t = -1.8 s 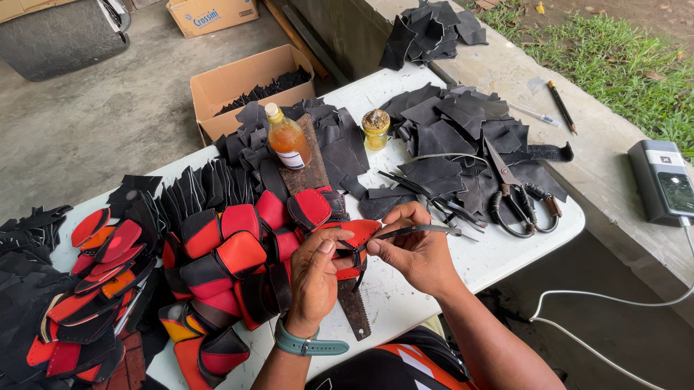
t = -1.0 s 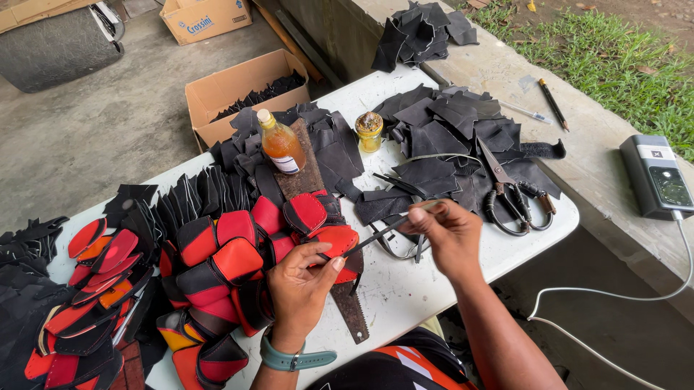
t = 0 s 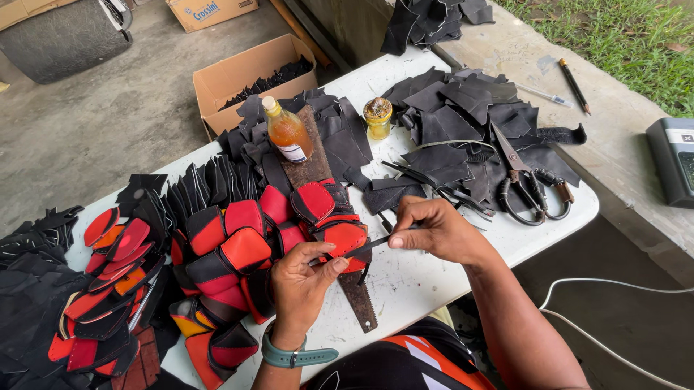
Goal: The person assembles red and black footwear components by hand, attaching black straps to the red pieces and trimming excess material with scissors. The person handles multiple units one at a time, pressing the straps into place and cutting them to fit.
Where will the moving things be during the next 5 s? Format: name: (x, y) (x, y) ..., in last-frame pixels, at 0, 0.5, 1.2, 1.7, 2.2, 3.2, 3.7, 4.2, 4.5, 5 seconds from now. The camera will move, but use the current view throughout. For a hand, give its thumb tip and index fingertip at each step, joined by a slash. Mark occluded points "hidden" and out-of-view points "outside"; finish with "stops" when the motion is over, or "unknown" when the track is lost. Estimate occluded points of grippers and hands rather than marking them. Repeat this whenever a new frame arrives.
red, orange and black leather piece: (343, 247) (346, 249) (345, 251) (347, 258) (344, 258) (343, 259) (341, 260) (340, 264) (336, 264) (343, 269)
thin black leather strap: (371, 245) (365, 240) (365, 242) (366, 263) (365, 268) (359, 257) (359, 258) (357, 262) (360, 271) (365, 278)
left hand: (341, 262)/(332, 248) (343, 261)/(333, 249) (350, 263)/(339, 247) (347, 280)/(335, 260) (352, 282)/(330, 262) (344, 276)/(330, 263) (353, 270)/(330, 267) (346, 267)/(324, 265) (348, 266)/(326, 247) (346, 293)/(330, 259)
right hand: (387, 243)/(393, 240) (382, 230)/(386, 231) (377, 245)/(385, 241) (368, 261)/(374, 259) (374, 271)/(374, 262) (365, 249)/(369, 245) (361, 247)/(366, 245) (356, 253)/(362, 249) (351, 260)/(355, 254) (381, 272)/(386, 260)

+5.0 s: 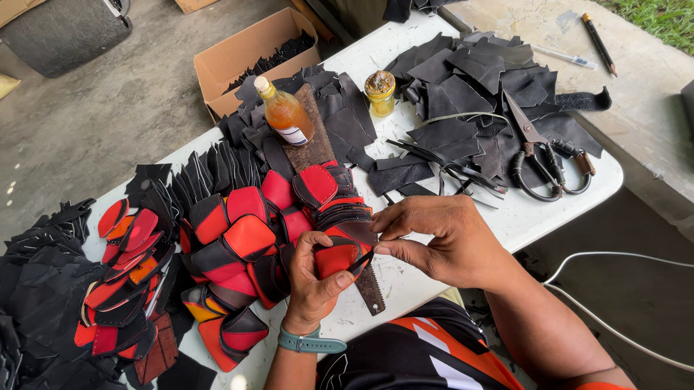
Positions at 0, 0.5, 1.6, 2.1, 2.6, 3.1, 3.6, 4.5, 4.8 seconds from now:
red, orange and black leather piece: (344, 251) (342, 288) (333, 323) (332, 322) (344, 290) (352, 279) (381, 257) (386, 233) (400, 233)
thin black leather strap: (364, 260) (364, 288) (349, 331) (347, 324) (361, 304) (371, 265) (381, 251) (400, 227) (419, 224)
large scissors with wrapped handles: (536, 144) (536, 144) (536, 144) (536, 144) (536, 144) (536, 144) (536, 144) (552, 168) (502, 226)
left hand: (347, 275)/(331, 242) (338, 325)/(324, 279) (311, 363)/(305, 311) (308, 358)/(308, 309) (331, 330)/(352, 268) (369, 316)/(357, 248) (394, 273)/(383, 235) (403, 257)/(394, 220) (412, 257)/(409, 217)
right hand: (380, 255)/(385, 242) (376, 267)/(387, 255) (356, 308)/(367, 298) (373, 287)/(345, 257) (365, 285)/(367, 259) (371, 297)/(361, 246) (406, 252)/(402, 236) (533, 188)/(558, 182) (503, 238)/(522, 218)

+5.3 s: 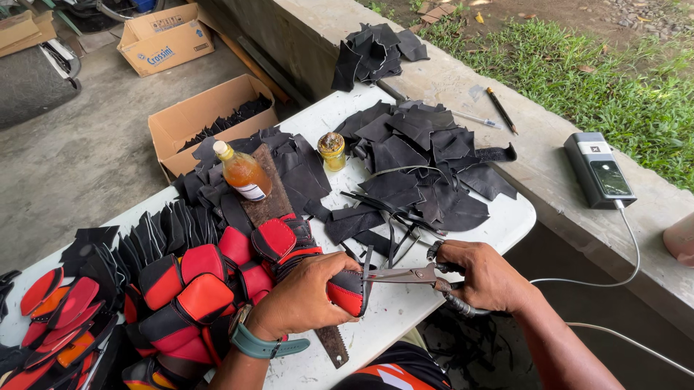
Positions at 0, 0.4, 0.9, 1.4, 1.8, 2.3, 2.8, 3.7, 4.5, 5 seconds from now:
red, orange and black leather piece: (346, 290) (349, 293) (385, 380) (305, 342) (299, 334) (294, 331) (296, 328) (297, 316) (292, 300) (302, 292)
thin black leather strap: (365, 280) (366, 290) (388, 381) (294, 339) (287, 331) (283, 327) (286, 325) (288, 312) (286, 299) hidden
large scissors with wrapped handles: (427, 277) (429, 278) (460, 206) (456, 214) stops
left hand: (352, 313)/(356, 275) (356, 322)/(357, 278) outside/(397, 368) (280, 377)/(306, 315) (279, 366)/(298, 311) (274, 364)/(294, 308) (280, 363)/(296, 308) (286, 348)/(294, 294) (298, 330)/(287, 292) (295, 311)/(310, 288)
right hand: (434, 284)/(438, 262) (439, 283)/(445, 268) (465, 230)/(483, 206) (388, 299)/(372, 292) (358, 252)/(362, 251) (367, 297)/(366, 297) (356, 248)/(362, 246) (452, 287)/(461, 279) (386, 275)/(376, 245) (322, 310)/(297, 279)

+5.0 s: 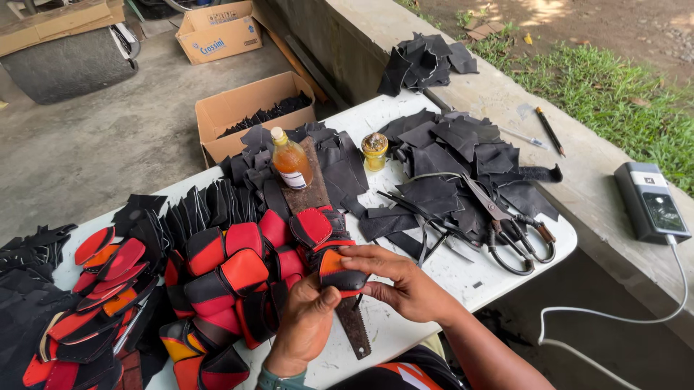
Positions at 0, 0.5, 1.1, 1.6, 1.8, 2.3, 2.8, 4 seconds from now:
red, orange and black leather piece: (342, 273) (338, 269) (339, 268) (351, 280) (356, 269) (348, 276) (340, 281) (340, 272)
left hand: (335, 289)/(347, 271) (354, 285)/(356, 269) (353, 278)/(352, 263) (341, 272)/(357, 269) (336, 278)/(350, 272) (347, 284)/(353, 290) (347, 291)/(349, 268) (356, 281)/(362, 267)
right hand: (359, 293)/(339, 260) (366, 267)/(334, 253) (371, 270)/(332, 258) (373, 266)/(345, 255) (384, 259)/(352, 247) (373, 268)/(342, 257) (368, 275)/(336, 257) (361, 265)/(351, 240)

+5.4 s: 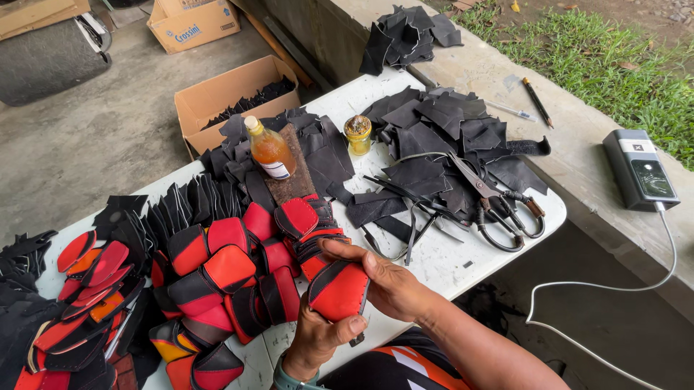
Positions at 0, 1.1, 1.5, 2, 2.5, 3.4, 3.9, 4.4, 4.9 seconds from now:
red, orange and black leather piece: (337, 290) (336, 277) (345, 277) (340, 276) (343, 275) (341, 268) (336, 265) (339, 257) (350, 251)
left hand: (357, 319)/(355, 280) (350, 295)/(346, 263) (364, 310)/(364, 275) (351, 299)/(356, 274) (348, 299)/(355, 288) (345, 286)/(352, 268) (340, 274)/(347, 260) (346, 268)/(357, 256) (323, 263)/(354, 251)
right hand: (372, 256)/(330, 248) (365, 254)/(334, 244) (374, 253)/(350, 230) (369, 261)/(342, 251) (372, 263)/(340, 252) (365, 265)/(341, 256) (357, 258)/(334, 252) (357, 250)/(342, 242) (343, 260)/(352, 224)

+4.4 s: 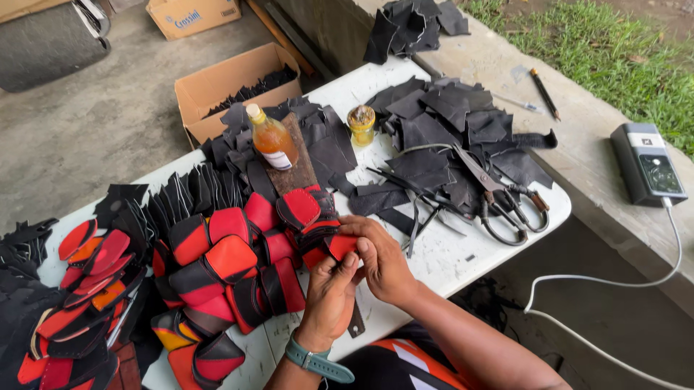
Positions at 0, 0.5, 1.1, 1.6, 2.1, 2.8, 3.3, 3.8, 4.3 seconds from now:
red, orange and black leather piece: (342, 248) (353, 243) (334, 267) (338, 260) (338, 263) (337, 263) (318, 267) (340, 282) (348, 286)
thin black leather strap: hidden hidden (342, 278) hidden hidden hidden (319, 278) hidden hidden
left hand: (349, 259)/(360, 248) (326, 254)/(357, 243) (305, 270)/(327, 246) (313, 271)/(331, 251) (316, 271)/(334, 255) (308, 268)/(333, 253) (281, 260)/(318, 252) (356, 296)/(339, 282) (367, 311)/(359, 300)
right hand: (360, 241)/(344, 233) (345, 251)/(355, 215) (355, 291)/(351, 245) (355, 276)/(349, 242) (353, 278)/(346, 242) (357, 273)/(347, 244) (355, 296)/(345, 260) (362, 283)/(355, 264) (359, 307)/(360, 298)

